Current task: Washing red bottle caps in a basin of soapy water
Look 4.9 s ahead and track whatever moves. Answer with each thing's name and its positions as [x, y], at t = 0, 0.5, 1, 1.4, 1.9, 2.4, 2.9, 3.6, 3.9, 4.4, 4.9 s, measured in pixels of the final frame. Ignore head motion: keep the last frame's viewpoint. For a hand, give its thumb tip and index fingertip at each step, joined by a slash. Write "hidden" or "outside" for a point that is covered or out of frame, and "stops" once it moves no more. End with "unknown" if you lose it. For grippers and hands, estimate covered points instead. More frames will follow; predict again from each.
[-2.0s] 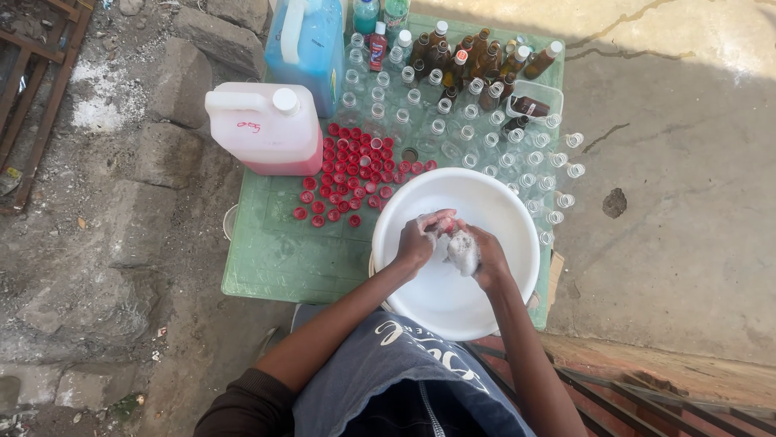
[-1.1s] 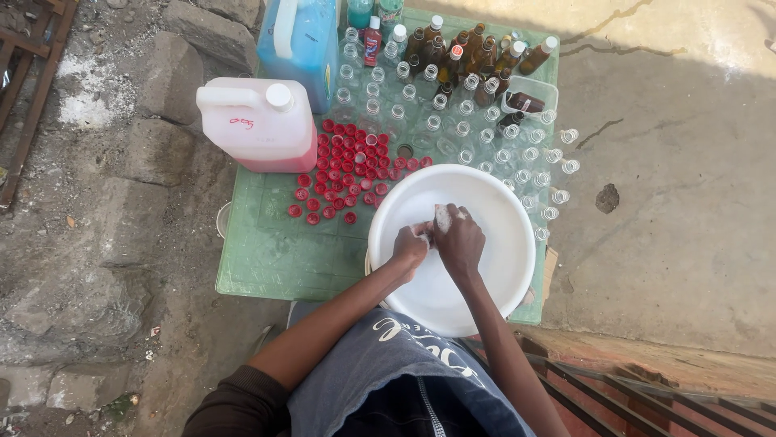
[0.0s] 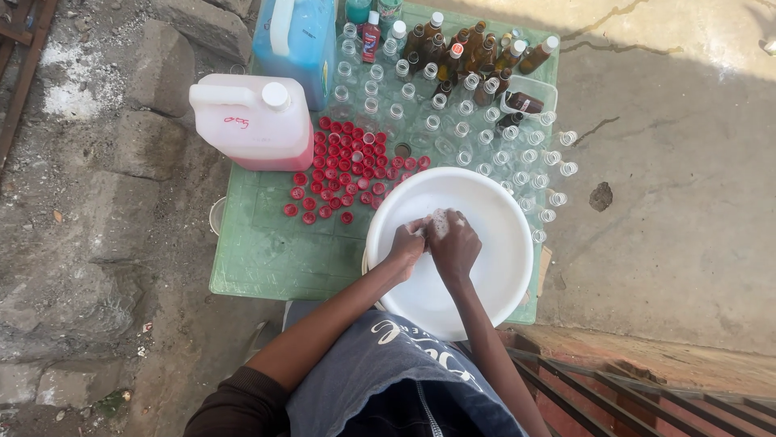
grey soapy scrubbing cloth: [438, 225] [440, 234] [444, 227] [452, 236] [455, 229] [459, 255] [459, 259] [450, 258] [454, 257] stops
red bottle cap: [427, 229] [427, 227] [424, 229] [426, 232] [438, 240] [444, 241] [433, 244] [340, 201] hidden hidden hidden
left hand: [431, 221]/[438, 220] [430, 215]/[426, 217] [436, 217]/[439, 225] [427, 226]/[427, 221] [442, 248]/[444, 230] [436, 234]/[438, 235] [442, 253]/[439, 240] [347, 207]/[341, 195] [353, 217]/[356, 209] [355, 214]/[353, 205] [362, 213]/[361, 210]
right hand: [433, 216]/[444, 219] [444, 213]/[440, 213] [439, 221]/[451, 221] [452, 232]/[458, 224] [449, 219]/[449, 230] [462, 231]/[457, 239] [460, 239]/[457, 244] [452, 232]/[453, 243] [456, 230]/[456, 243] [453, 229]/[454, 240] [459, 231]/[461, 242]

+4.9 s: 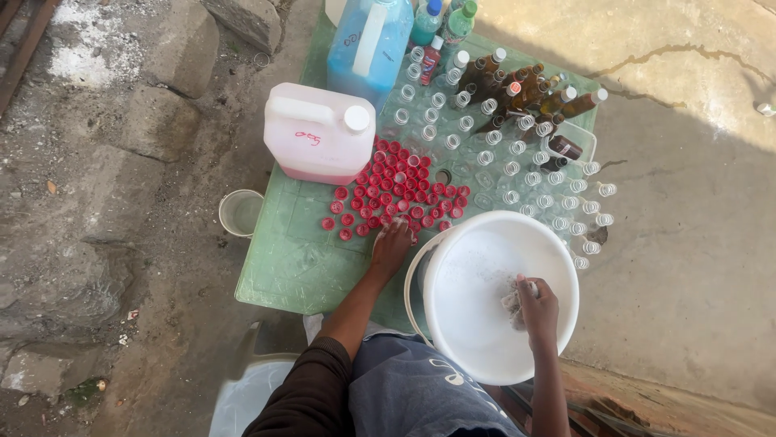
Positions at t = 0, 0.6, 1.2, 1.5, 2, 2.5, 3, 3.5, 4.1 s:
grey soapy scrubbing cloth: [515, 301] [511, 311] [503, 310] [496, 306] [501, 316] [515, 303] [475, 306] [520, 294] [504, 269]
red bottle cap: [383, 239] [383, 239] [383, 238] [383, 237] [374, 238] [365, 238] [469, 256] [491, 265] [453, 263]
left hand: [408, 238]/[407, 235] [417, 238]/[415, 235] [399, 242]/[395, 233] [383, 254]/[375, 235] [415, 242]/[414, 230] [377, 239]/[369, 236] [481, 258]/[476, 254] [513, 261]/[505, 264] [473, 267]/[471, 264]
right hand: [520, 277]/[517, 286] [514, 284]/[513, 296] [504, 284]/[503, 293] [497, 280]/[496, 289] [503, 290]/[501, 300] [509, 275]/[513, 290] [472, 304]/[476, 296] [524, 299]/[518, 290] [489, 288]/[490, 265]

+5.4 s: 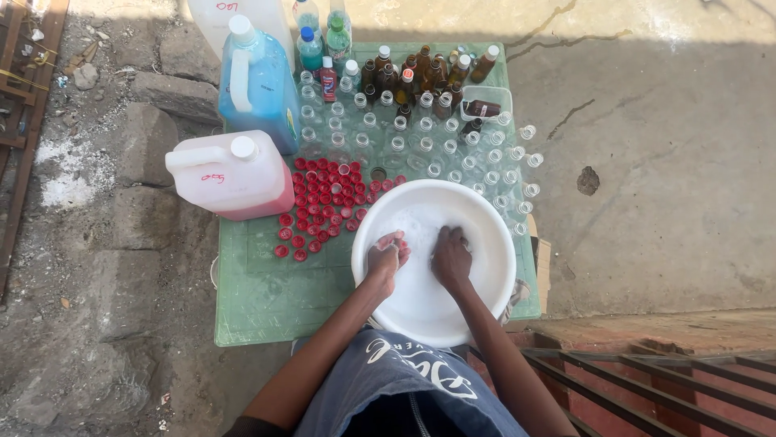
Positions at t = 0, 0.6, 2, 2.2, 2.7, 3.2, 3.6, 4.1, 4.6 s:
grey soapy scrubbing cloth: [450, 239] [411, 256] [436, 241] [426, 248] [415, 238] [420, 248] [415, 247] [407, 251] [431, 246]
left hand: [399, 235]/[401, 233] [397, 228]/[408, 241] [411, 254]/[403, 242] [399, 247]/[396, 245] [402, 251]/[401, 233] [401, 249]/[404, 229] [391, 247]/[388, 242] [401, 236]/[403, 237] [404, 239]/[398, 244]
right hand: [437, 257]/[445, 240] [427, 269]/[412, 260] [432, 244]/[435, 229] [418, 247]/[426, 235] [413, 234]/[416, 235] [418, 246]/[422, 245] [410, 238]/[407, 237] [405, 253]/[412, 251] [432, 234]/[430, 229]

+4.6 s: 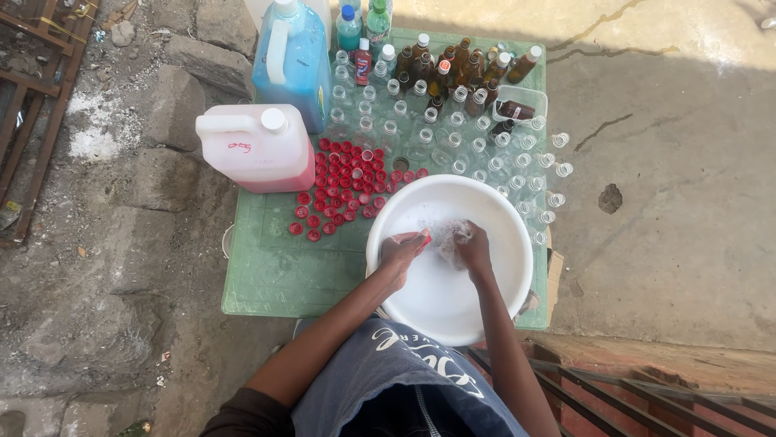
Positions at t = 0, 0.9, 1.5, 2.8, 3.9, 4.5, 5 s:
grey soapy scrubbing cloth: [452, 240] [457, 237] [436, 234] [432, 229] [427, 239] [445, 235] [468, 232]
red bottle cap: [426, 239] [425, 244] [425, 244] hidden hidden [432, 248] [438, 262]
left hand: [427, 230]/[419, 234] [425, 236]/[418, 233] [427, 233]/[431, 232] [427, 235]/[433, 239] [437, 246]/[438, 245] [439, 255]/[453, 241] [441, 269]/[445, 251]
right hand: [455, 228]/[453, 224] [454, 244]/[462, 232] [438, 231]/[440, 231] [427, 232]/[439, 220] [423, 239]/[423, 241] [447, 236]/[446, 244] [465, 232]/[464, 241]

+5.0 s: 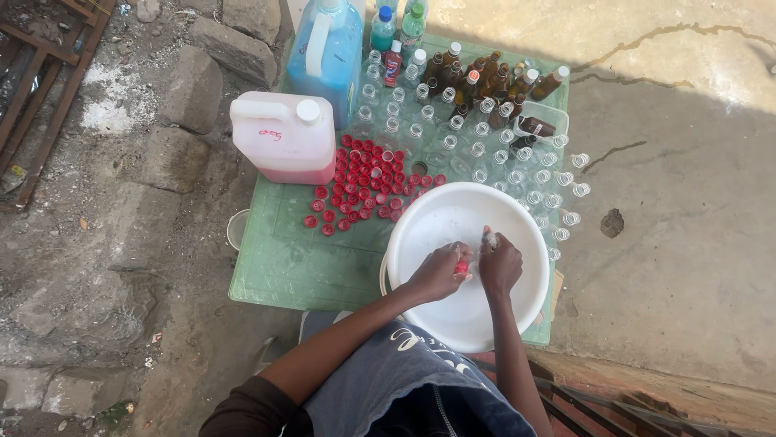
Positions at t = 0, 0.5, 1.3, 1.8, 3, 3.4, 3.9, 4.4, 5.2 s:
grey soapy scrubbing cloth: [490, 240] [484, 262] [486, 261] [491, 259] [493, 263] [483, 261] [472, 242] [464, 241] [471, 250]
red bottle cap: [461, 267] [358, 191] [367, 221] [370, 234] stops
left hand: [465, 273]/[470, 256] [373, 192]/[367, 186] [365, 230]/[363, 224] [436, 213]/[437, 211] [459, 311]/[466, 304] [445, 282]/[441, 282] [438, 248]/[430, 244] [446, 244]/[432, 240] [441, 243]/[422, 240]
right hand: [488, 240]/[486, 249] [487, 238]/[485, 253] [487, 241]/[485, 250] [491, 237]/[490, 247] [486, 244]/[489, 252] [477, 254]/[487, 252] [472, 242]/[474, 241] [464, 246]/[474, 238] [461, 255]/[469, 250]

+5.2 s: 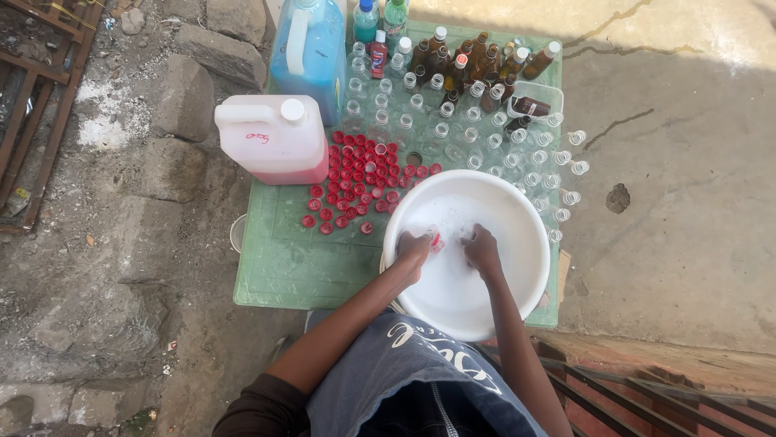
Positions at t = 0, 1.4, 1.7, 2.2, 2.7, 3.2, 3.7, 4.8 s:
grey soapy scrubbing cloth: [468, 235] [456, 222] [470, 223] [459, 221] [460, 238] [466, 220] [469, 224] [467, 240]
red bottle cap: [435, 242] hidden [450, 237] [442, 241] [436, 239] [444, 235] [452, 235] [356, 202]
left hand: [435, 231]/[417, 230] [440, 238]/[435, 233] [444, 241]/[435, 233] [458, 242]/[444, 227] [438, 231]/[422, 225] [454, 242]/[448, 229] [449, 242]/[442, 232] [356, 204]/[357, 190]
right hand: [459, 241]/[466, 236] [460, 222]/[456, 218] [469, 226]/[471, 217] [468, 217]/[463, 207] [463, 234]/[459, 223] [463, 217]/[471, 211] [466, 225]/[475, 216] [471, 230]/[464, 228]

